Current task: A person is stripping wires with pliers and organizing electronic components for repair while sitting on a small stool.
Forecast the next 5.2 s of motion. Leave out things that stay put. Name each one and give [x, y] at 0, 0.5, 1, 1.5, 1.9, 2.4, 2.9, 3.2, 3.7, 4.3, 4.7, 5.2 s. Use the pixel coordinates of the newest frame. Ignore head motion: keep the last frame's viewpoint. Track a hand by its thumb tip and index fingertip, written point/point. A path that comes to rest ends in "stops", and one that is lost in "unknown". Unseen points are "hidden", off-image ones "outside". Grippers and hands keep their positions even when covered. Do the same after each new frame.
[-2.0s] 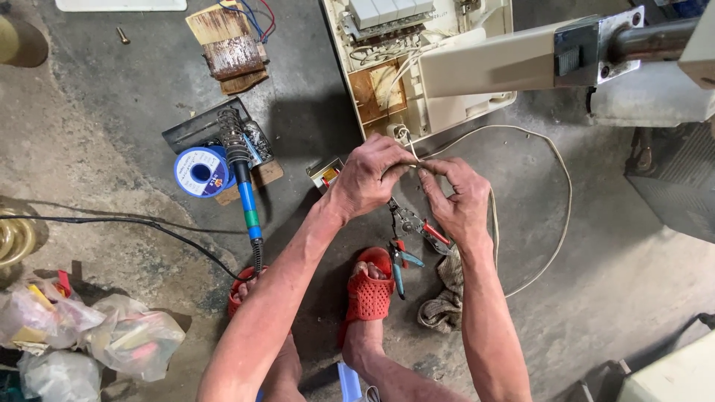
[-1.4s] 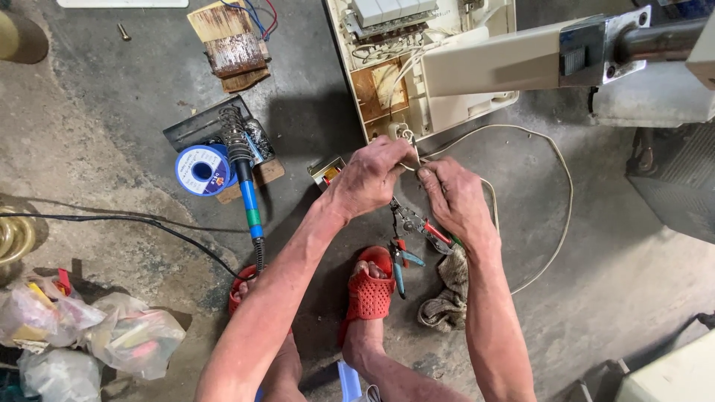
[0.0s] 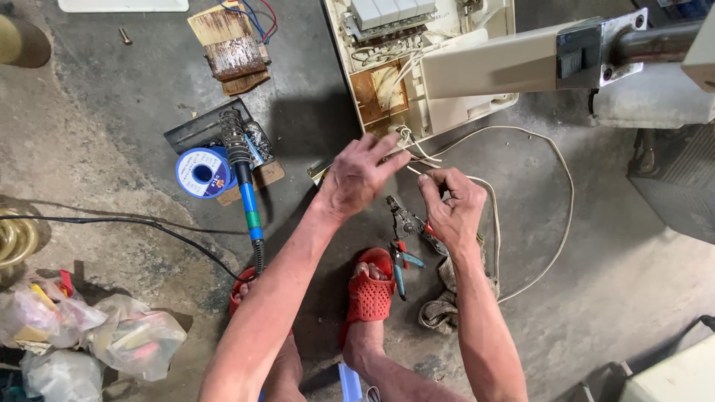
small transformer with red and yellow coil: [321, 174] [321, 174] [321, 174] [321, 174] [321, 174] [321, 174] [327, 179] [331, 181] [336, 184] [347, 175] [349, 174] [356, 175]
white electrical cord with stripped wire ends: [416, 168] [409, 170] [414, 165] [413, 164] [412, 164] [400, 165] [390, 152] [378, 157] [379, 168] [397, 166] stops
left hand: [391, 159]/[407, 152] [401, 156]/[409, 155] [403, 183]/[416, 182] [397, 183]/[403, 190] [402, 182]/[398, 191] [405, 190]/[414, 187] [377, 160]/[379, 152] [375, 163]/[377, 159] [343, 197]/[328, 155] [371, 199]/[364, 147] [365, 193]/[369, 144] [375, 195]/[375, 144]
right hand: [425, 177]/[425, 182] [422, 183]/[420, 190] [416, 187]/[417, 187] [419, 200]/[415, 198] [414, 196]/[422, 202] [418, 200]/[432, 202] [397, 184]/[407, 165] [374, 168]/[372, 154] [371, 175]/[370, 166] [389, 174]/[389, 164] stops

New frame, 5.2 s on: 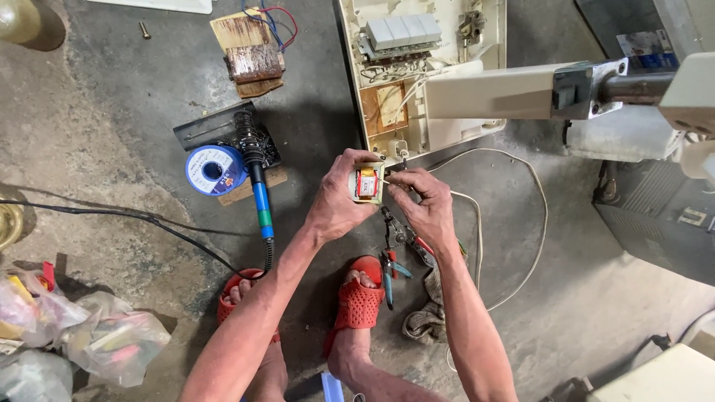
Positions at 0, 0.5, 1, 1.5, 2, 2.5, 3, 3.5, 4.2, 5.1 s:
left hand: [375, 205]/[380, 157] [378, 209]/[377, 161] [376, 195]/[374, 159] [385, 195]/[385, 164] [377, 189]/[375, 157] [374, 187]/[383, 162] [379, 185]/[389, 164] [380, 185]/[387, 164] [377, 186]/[386, 169] [374, 186]/[384, 175]
right hand: [388, 185]/[387, 178] [390, 187]/[387, 179] [396, 186]/[398, 173] [386, 184]/[389, 180] [382, 189]/[407, 158] [401, 180]/[411, 154] [396, 182]/[397, 173] [396, 184]/[397, 177] [396, 185]/[396, 179] [388, 188]/[389, 183]

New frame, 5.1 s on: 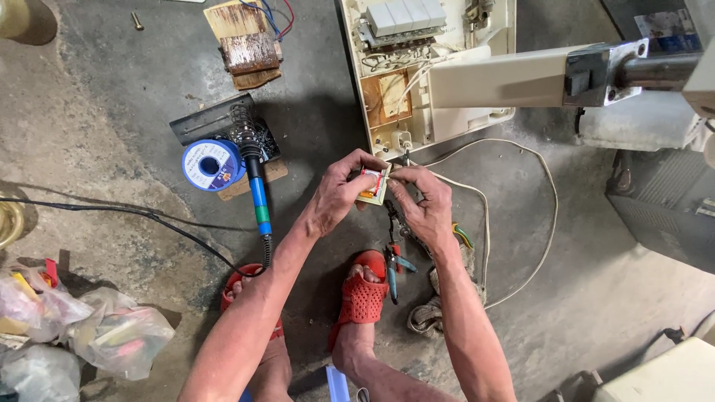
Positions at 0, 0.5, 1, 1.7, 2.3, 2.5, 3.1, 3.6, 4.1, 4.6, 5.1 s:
small transformer with red and yellow coil: [373, 183] [368, 188] [359, 185] [362, 189] [366, 191] [367, 188] [366, 179] [360, 184] [351, 189] [351, 186] [347, 183]
white electrical cord with stripped wire ends: [395, 175] [389, 177] [380, 180] [379, 177] [384, 175] [385, 176] [387, 179] [381, 180] stops
left hand: [375, 179]/[386, 167] [378, 182]/[381, 172] [364, 179]/[364, 172] [367, 186]/[374, 172] [371, 186]/[378, 173] [368, 188]/[376, 174] [371, 189]/[378, 158] [364, 193]/[366, 165] [353, 209]/[355, 166] [356, 205]/[349, 164] [360, 197]/[342, 163]
right hand: [390, 181]/[391, 175] [386, 184]/[386, 181] [376, 186]/[373, 178] [373, 186]/[374, 180] [383, 184]/[378, 181] [382, 183]/[380, 179] [379, 186]/[378, 185] [372, 187]/[373, 185] [405, 184]/[397, 172] [387, 190]/[379, 185] [389, 193]/[383, 187]

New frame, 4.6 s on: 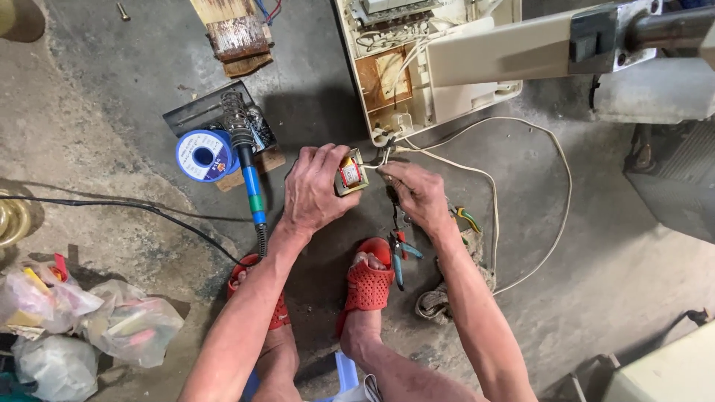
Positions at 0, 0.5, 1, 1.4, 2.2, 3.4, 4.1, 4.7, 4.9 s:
small transformer with red and yellow coil: [351, 173] [347, 171] [356, 162] [349, 172] [349, 170] [367, 171] [360, 174] stops
left hand: [357, 192]/[348, 151] [360, 185]/[341, 150] [371, 182]/[352, 139] [363, 191]/[347, 151] [364, 191]/[347, 150] [362, 178]/[367, 179] [364, 192]/[361, 151] [366, 190]/[353, 163] [365, 190]/[351, 164]
right hand: [388, 176]/[380, 171] [390, 179]/[383, 173] [377, 166]/[373, 162] [372, 172]/[370, 166] [372, 171]/[366, 170] [388, 174]/[386, 172] [381, 173]/[377, 171] stops

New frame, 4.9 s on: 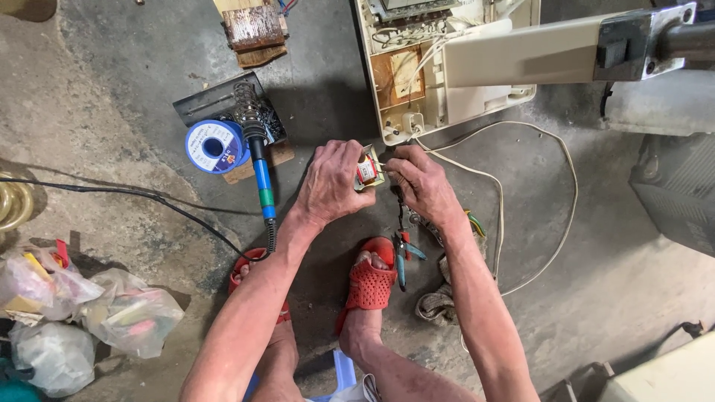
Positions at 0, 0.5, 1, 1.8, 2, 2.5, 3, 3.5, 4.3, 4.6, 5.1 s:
left hand: [373, 188]/[360, 161] [370, 188]/[358, 163] [371, 191]/[361, 159] [371, 191]/[366, 155] [372, 192]/[366, 155] [374, 193]/[367, 154] [372, 193]/[366, 155] [372, 192]/[367, 155] [375, 168]/[371, 160] [375, 180]/[367, 167] [370, 180]/[372, 177]
right hand: [389, 170]/[384, 168] [391, 170]/[382, 171] [392, 171]/[384, 173] [386, 174]/[381, 173] [386, 173]/[381, 172] [382, 174]/[378, 173] [382, 172]/[379, 173] [379, 172]/[378, 169] [382, 173]/[378, 169] [381, 171]/[381, 169] [396, 170]/[402, 164]

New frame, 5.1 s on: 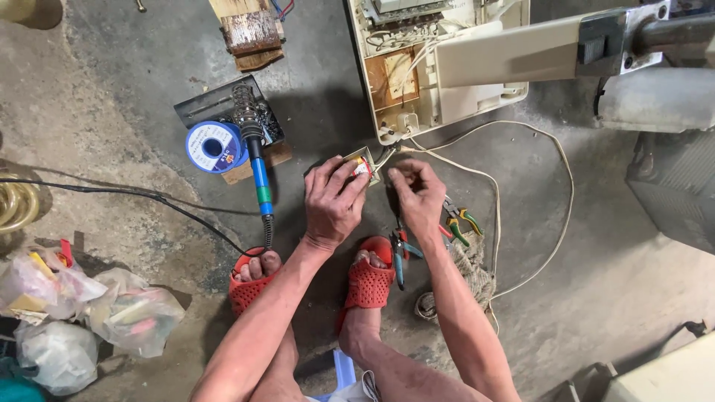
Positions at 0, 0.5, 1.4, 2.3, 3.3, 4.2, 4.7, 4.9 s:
left hand: [366, 179]/[368, 176] [365, 178]/[367, 175] [367, 179]/[366, 171] [369, 184]/[362, 173] [368, 185]/[362, 170] [359, 192]/[365, 162] stops
right hand: [392, 169]/[398, 163] [385, 157]/[384, 160] [383, 169]/[386, 163] [376, 174]/[378, 168] [379, 179]/[382, 172] [377, 172]/[375, 155] [389, 158]/[390, 145] [404, 155]/[399, 145]

